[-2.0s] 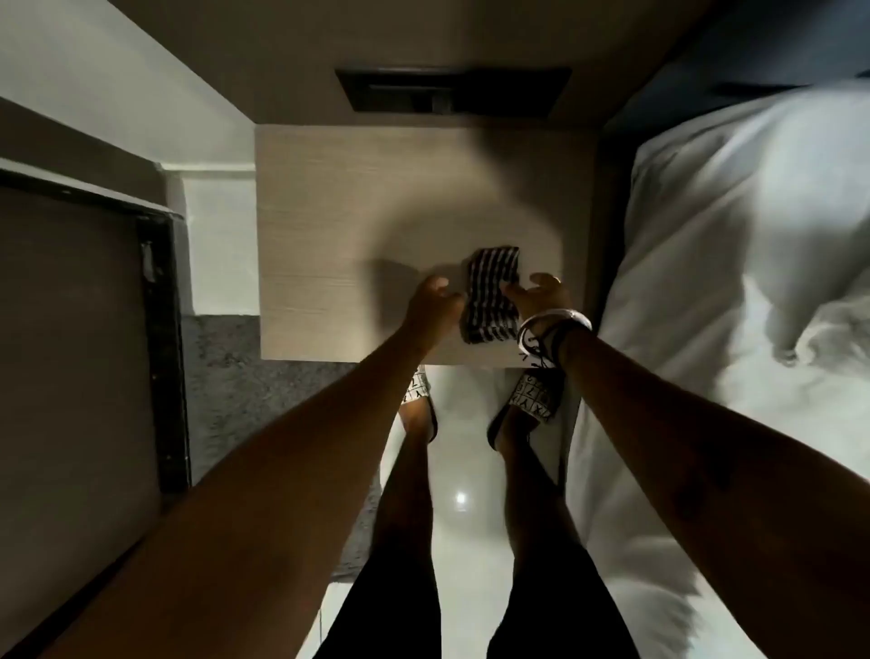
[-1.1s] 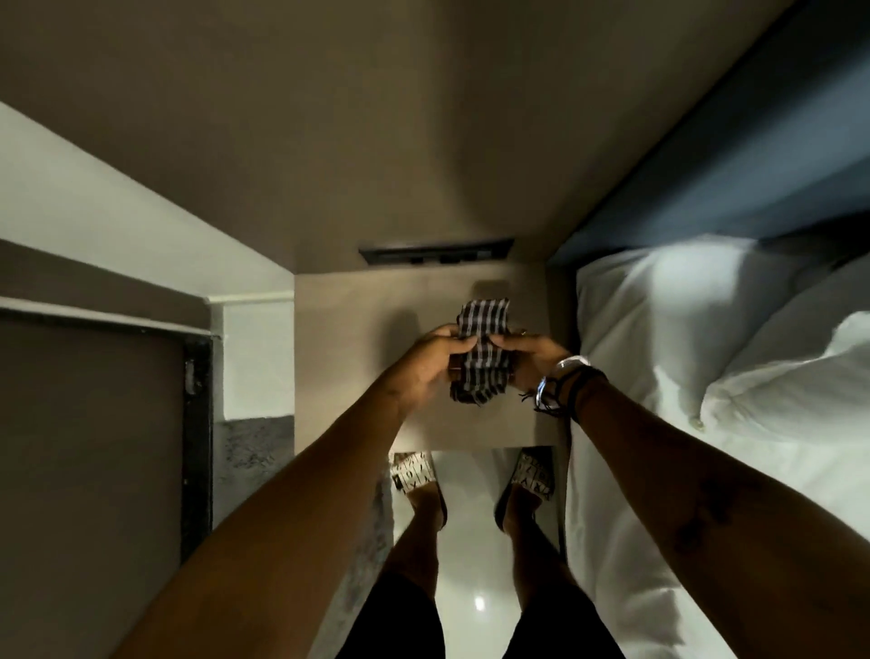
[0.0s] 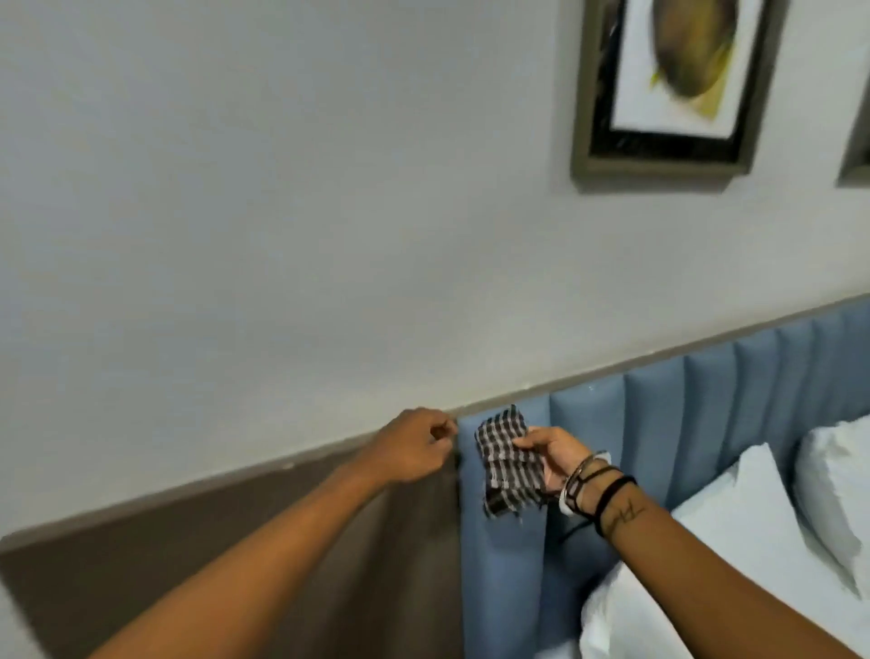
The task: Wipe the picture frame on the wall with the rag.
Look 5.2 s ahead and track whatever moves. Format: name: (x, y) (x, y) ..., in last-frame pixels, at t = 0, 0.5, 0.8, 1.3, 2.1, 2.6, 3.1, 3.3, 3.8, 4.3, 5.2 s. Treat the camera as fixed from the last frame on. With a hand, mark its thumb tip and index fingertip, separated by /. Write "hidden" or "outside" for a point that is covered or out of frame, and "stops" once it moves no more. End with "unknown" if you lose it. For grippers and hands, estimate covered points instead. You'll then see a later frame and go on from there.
black and white checkered rag: (510, 463) (627, 237) (638, 133) (632, 34) (629, 20) outside (620, 75) (612, 117) (666, 135) (635, 132) (658, 144)
left hand: (447, 439)/(459, 436) (500, 204)/(515, 172) (534, 104)/(548, 59) outside outside outside (608, 26)/outside (610, 34)/outside (609, 40)/outside stops
right hand: (518, 449)/(501, 443) (649, 197)/(646, 206) (656, 79)/(664, 85) (570, 14)/outside (575, 65)/(610, 15) outside (585, 123)/(610, 70) (591, 157)/(602, 114) (653, 163)/(660, 145) (619, 145)/(613, 142) (647, 165)/(654, 157)

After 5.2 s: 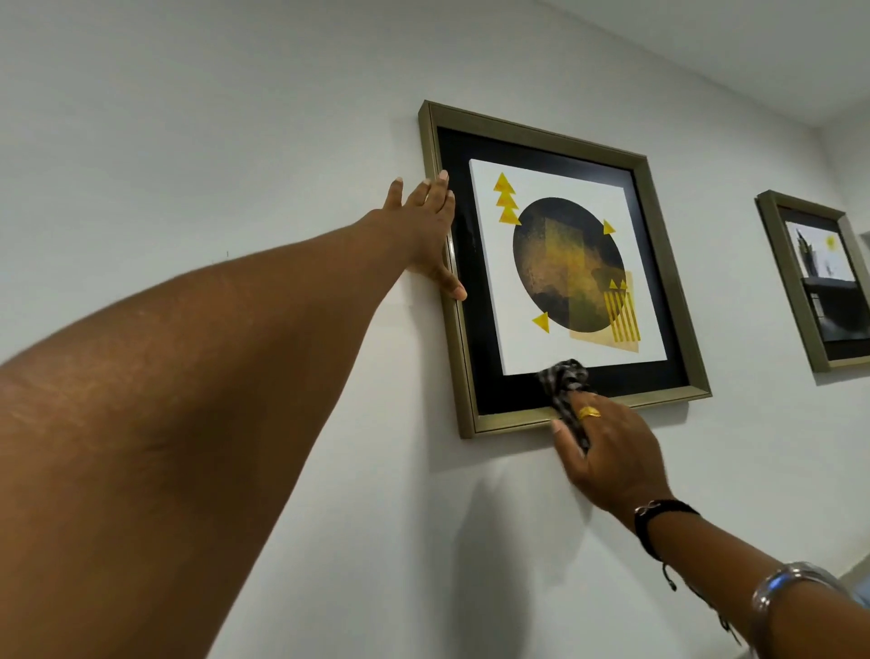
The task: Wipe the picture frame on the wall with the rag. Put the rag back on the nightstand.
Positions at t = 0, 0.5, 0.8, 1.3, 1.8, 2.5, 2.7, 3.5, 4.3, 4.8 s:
black and white checkered rag: (567, 393) (542, 392) (498, 372) (471, 230) (465, 255) (531, 391) (596, 375) (553, 387) outside hidden
left hand: (463, 295)/(450, 187) (463, 296)/(451, 188) (457, 286)/(450, 188) (445, 269)/(451, 187) (459, 291)/(450, 188) (460, 303)/(451, 192) (459, 304)/(451, 192) (462, 300)/(453, 201) outside unknown
right hand: (559, 420)/(569, 405) (529, 421)/(536, 400) (452, 397)/(480, 356) (438, 267)/(457, 231) (464, 297)/(465, 258) (546, 433)/(542, 395) (594, 406)/(592, 382) (524, 404)/(535, 413) outside unknown

